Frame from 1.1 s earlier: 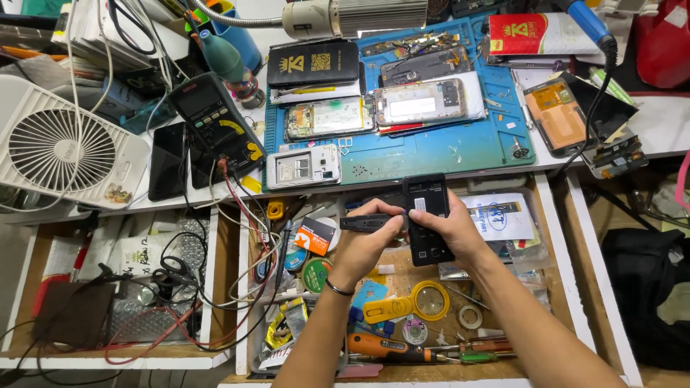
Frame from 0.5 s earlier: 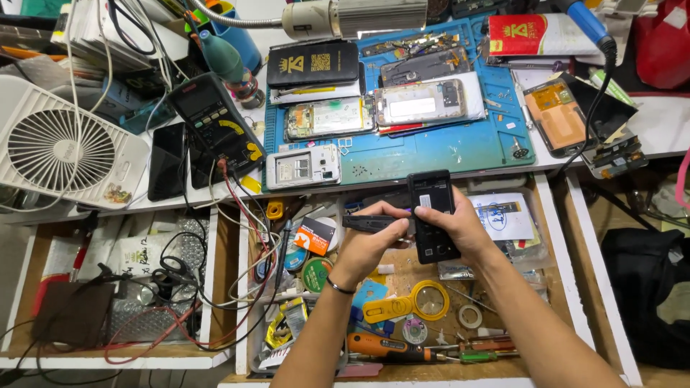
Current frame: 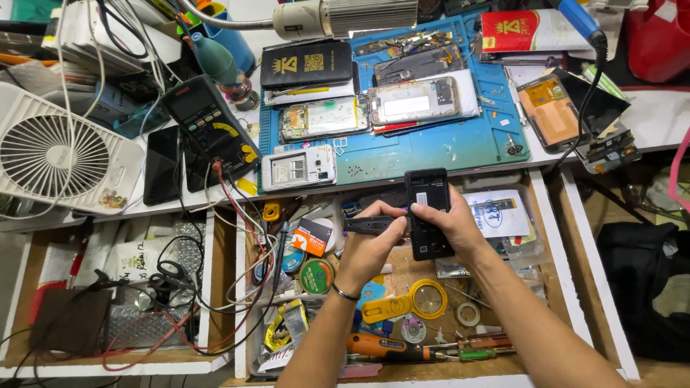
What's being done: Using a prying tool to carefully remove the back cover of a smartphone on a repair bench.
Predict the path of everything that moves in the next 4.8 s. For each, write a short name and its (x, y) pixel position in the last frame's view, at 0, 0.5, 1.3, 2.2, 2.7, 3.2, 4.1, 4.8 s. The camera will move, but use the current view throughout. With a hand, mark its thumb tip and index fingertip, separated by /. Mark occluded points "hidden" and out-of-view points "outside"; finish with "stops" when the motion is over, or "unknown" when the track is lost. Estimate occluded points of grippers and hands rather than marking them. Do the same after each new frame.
black smartphone: (430, 214) (434, 215) (433, 205) (419, 209) (433, 196) (457, 183) (460, 184) (462, 187)
black-handled prying tool: (373, 224) (376, 224) (380, 230) (370, 223) (364, 223) (395, 239) stops
left hand: (405, 220)/(406, 215) (412, 225)/(415, 218) (415, 225)/(415, 215) (411, 220)/(408, 213) (402, 213)/(403, 204) (425, 225)/(424, 213) stops
right hand: (411, 205)/(424, 194) (414, 200)/(423, 197) (424, 194)/(442, 168) (407, 215)/(415, 166) (427, 198)/(432, 163) (446, 184)/(469, 158) (443, 187)/(481, 154) (444, 189)/(490, 157)

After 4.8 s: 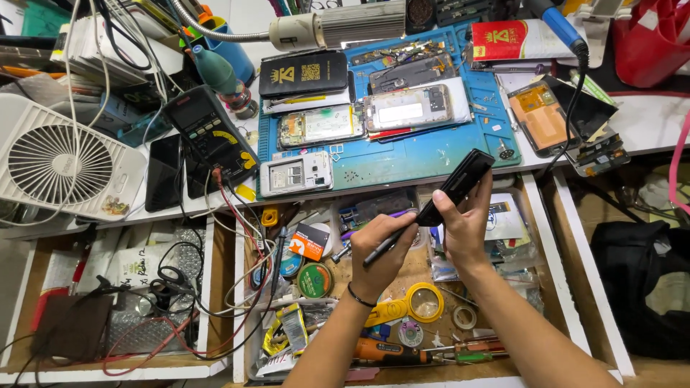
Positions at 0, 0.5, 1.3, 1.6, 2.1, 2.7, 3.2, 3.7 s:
black-handled prying tool: (389, 241) (378, 232) (387, 239) (387, 237) (379, 235) (392, 250) (392, 246) (386, 241)
left hand: (417, 223)/(417, 216) (412, 221)/(412, 210) (418, 223)/(416, 215) (418, 224)/(418, 216) (414, 224)/(412, 213) (422, 231)/(423, 224) stops
right hand: (436, 192)/(481, 159) (435, 192)/(471, 161) (436, 190)/(473, 158) (436, 196)/(476, 160) (435, 194)/(451, 161) (449, 186)/(463, 165) (449, 191)/(488, 158) (438, 194)/(457, 163)

